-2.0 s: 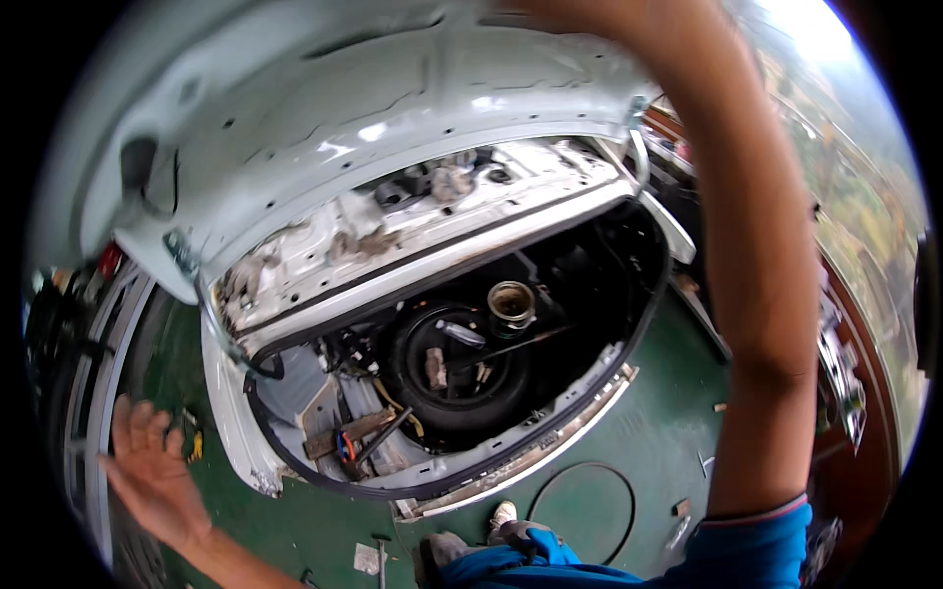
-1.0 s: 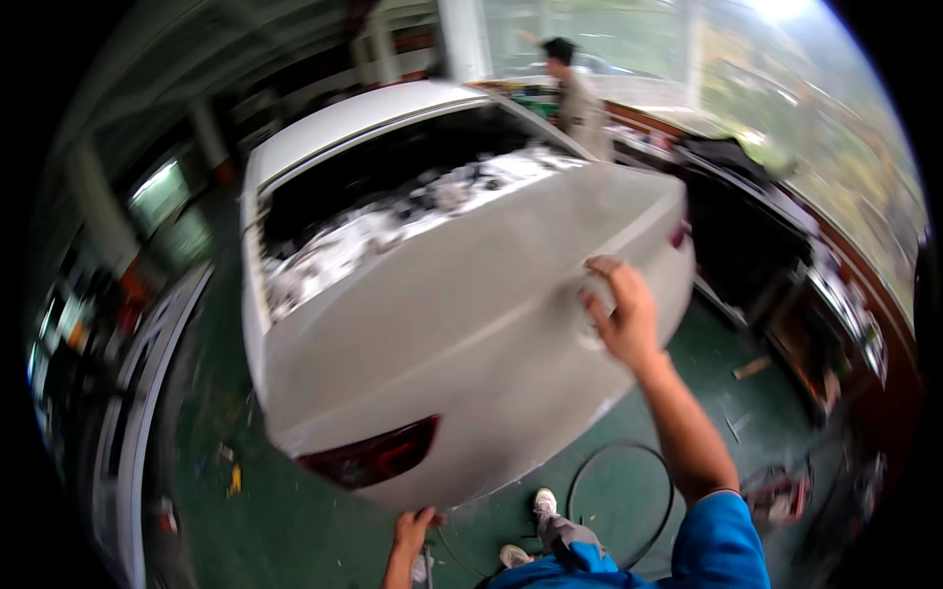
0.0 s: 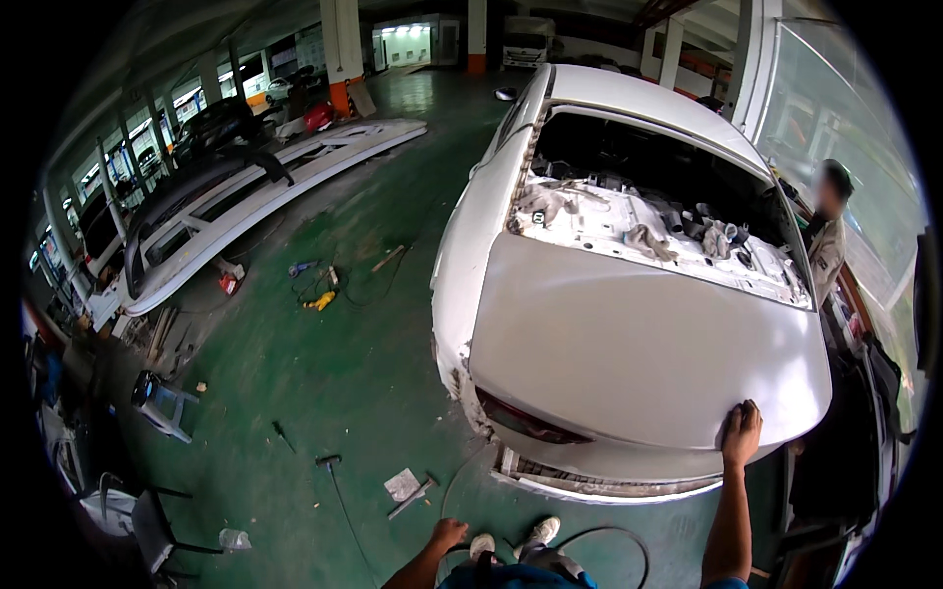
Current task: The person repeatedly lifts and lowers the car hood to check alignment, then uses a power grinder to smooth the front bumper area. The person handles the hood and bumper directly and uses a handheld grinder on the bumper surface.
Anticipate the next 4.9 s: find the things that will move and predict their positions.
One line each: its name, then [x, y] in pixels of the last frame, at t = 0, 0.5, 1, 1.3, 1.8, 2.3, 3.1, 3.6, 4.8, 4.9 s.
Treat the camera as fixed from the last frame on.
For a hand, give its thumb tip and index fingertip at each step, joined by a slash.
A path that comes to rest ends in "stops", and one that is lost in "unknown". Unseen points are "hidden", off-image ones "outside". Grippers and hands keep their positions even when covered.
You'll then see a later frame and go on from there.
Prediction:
white car trunk lid: [648, 361] [642, 367] [615, 362] stops
left hand: [466, 524]/[464, 529] [457, 419]/[459, 423] [465, 369]/[472, 375] [480, 387]/[484, 384] [489, 393]/[495, 400] [483, 388]/[490, 396] [469, 400]/[473, 405] [499, 263]/[502, 244] [508, 243]/[511, 233] [508, 243]/[512, 232]
right hand: [741, 411]/[747, 402] [745, 436]/[750, 425] [693, 346]/[692, 334] [580, 264]/[576, 255] [527, 241]/[531, 242] [525, 245]/[532, 247] [542, 236]/[546, 234] [570, 384]/[574, 374] [600, 402]/[611, 397] [587, 423]/[595, 419]

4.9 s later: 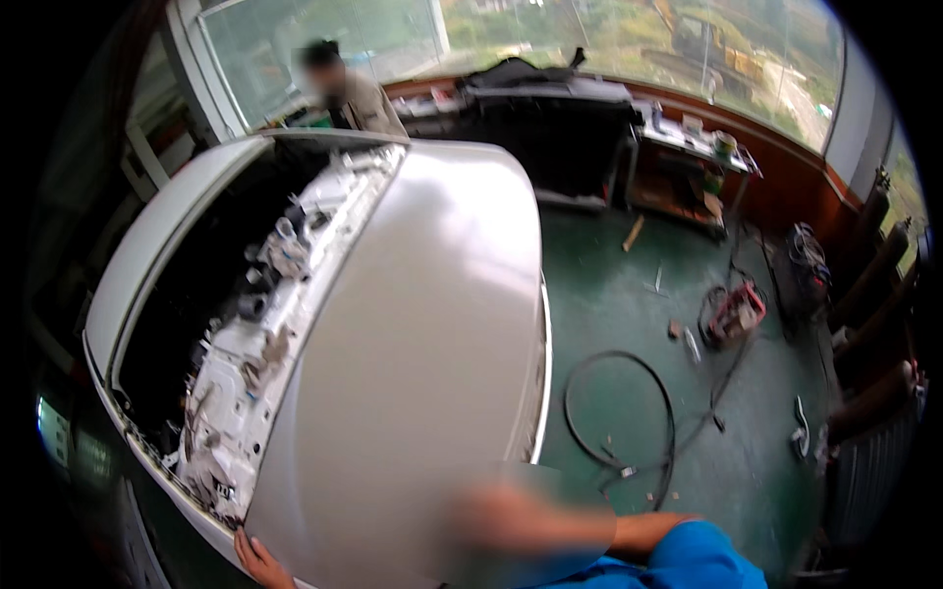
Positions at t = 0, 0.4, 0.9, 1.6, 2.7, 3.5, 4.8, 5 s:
left hand: [251, 534]/[238, 523] [253, 545]/[240, 537] [478, 371]/[444, 376] [495, 331]/[472, 344] [496, 259]/[477, 274] [498, 266]/[482, 279] [470, 491]/[453, 523] [446, 496]/[423, 518]
right hand: [473, 527]/[468, 516] [601, 472]/[606, 468] [652, 347]/[655, 350] [531, 244]/[531, 252] [521, 249]/[515, 258] [520, 252]/[516, 260] [559, 241]/[561, 244] [547, 227]/[545, 232]

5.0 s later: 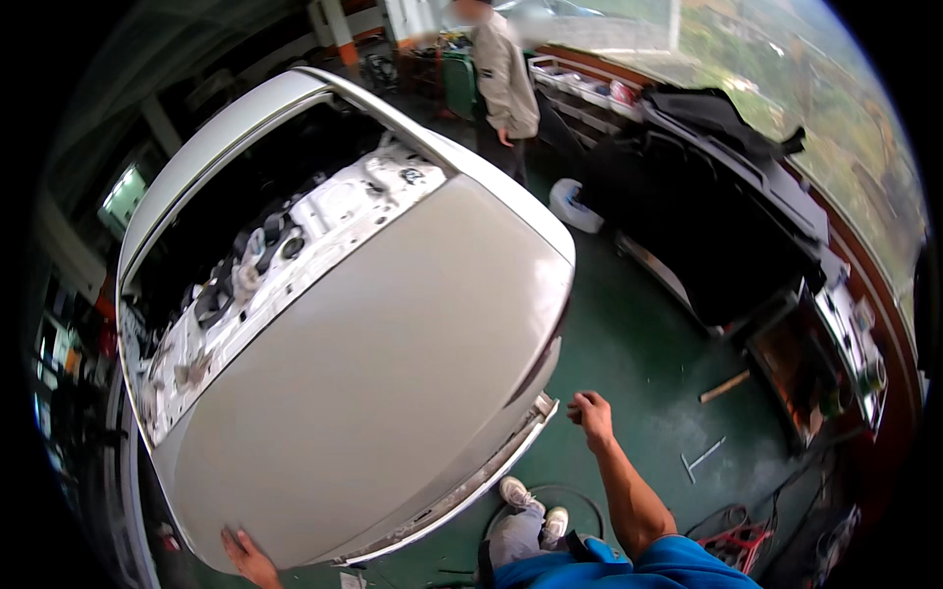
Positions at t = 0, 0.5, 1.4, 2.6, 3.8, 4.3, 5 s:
left hand: [244, 536]/[227, 530] [242, 520]/[233, 519] [365, 487]/[337, 496] outside outside outside [218, 570]/[207, 552]
right hand: [578, 393]/[574, 394] [572, 295]/[578, 276] [601, 323]/[593, 320] [436, 417]/[426, 412] [242, 575]/[234, 559] [241, 584]/[240, 567] [332, 580]/[336, 576]

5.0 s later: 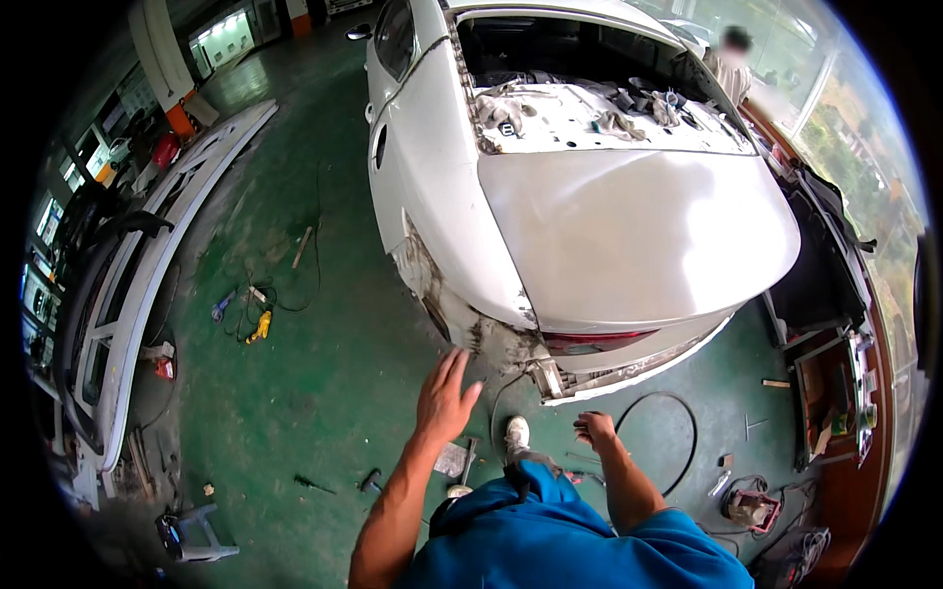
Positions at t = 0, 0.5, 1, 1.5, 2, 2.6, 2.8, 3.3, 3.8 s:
white car trunk lid: [648, 250] [648, 250] [648, 250] [648, 250] [648, 250] [648, 250] [623, 266] [632, 259] [612, 281]
left hand: [478, 385]/[464, 352] [510, 284]/[510, 255] [512, 283]/[509, 255] [508, 275]/[499, 242] [521, 361]/[525, 338] [519, 303]/[507, 270] [508, 260]/[499, 231] [504, 242]/[495, 213] [503, 291]/[490, 256]
right hand: [580, 415]/[577, 414] [606, 428]/[605, 430] [588, 393]/[585, 395] [603, 456]/[600, 457] [600, 457]/[598, 460] [619, 379]/[601, 383] [617, 375]/[596, 373] [617, 363]/[600, 353] [606, 371]/[594, 371]

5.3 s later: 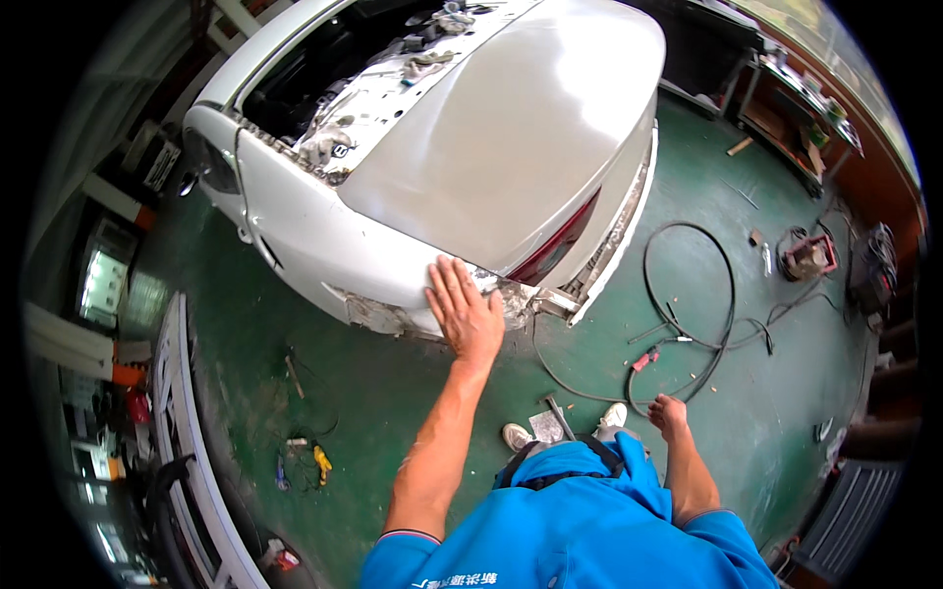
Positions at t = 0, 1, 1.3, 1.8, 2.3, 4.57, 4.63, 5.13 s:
left hand: [496, 292]/[456, 260] [512, 284]/[510, 283] [520, 290]/[515, 311] [482, 336]/[476, 334] [576, 324]/[576, 341] [663, 171]/[655, 176] [661, 213]/[658, 222] [678, 372]/[673, 378]
right hand: [660, 394]/[655, 398] [726, 335]/[726, 341] [751, 319]/[753, 323] [690, 157]/[692, 160] [660, 111]/[662, 105] unknown

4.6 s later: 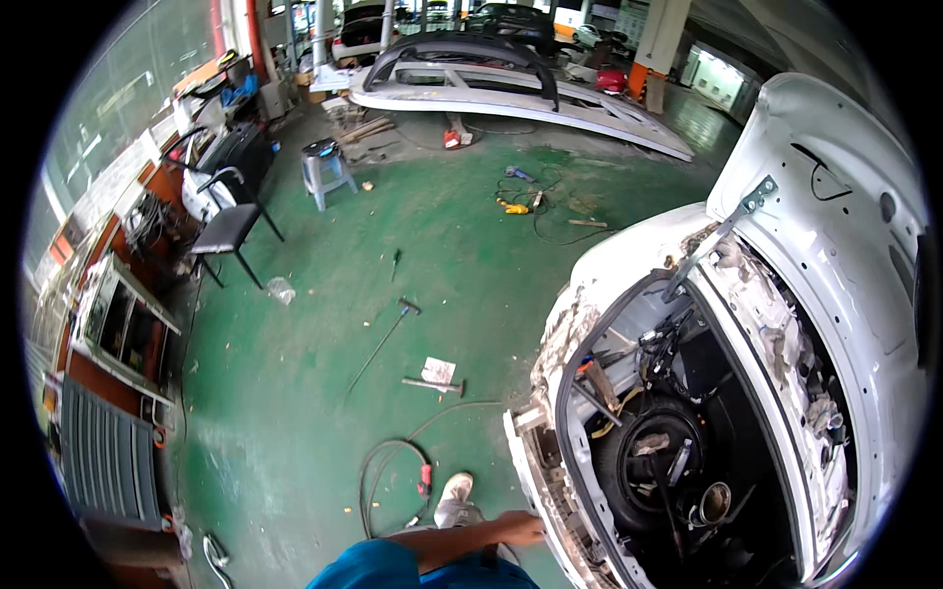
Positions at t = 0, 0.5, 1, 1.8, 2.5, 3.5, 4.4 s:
left hand: [539, 536]/[533, 532] [392, 473]/[390, 468] [436, 453]/[434, 453] [359, 441]/[360, 446] [341, 278]/[340, 283] [389, 297]/[386, 302] [393, 300]/[391, 305]

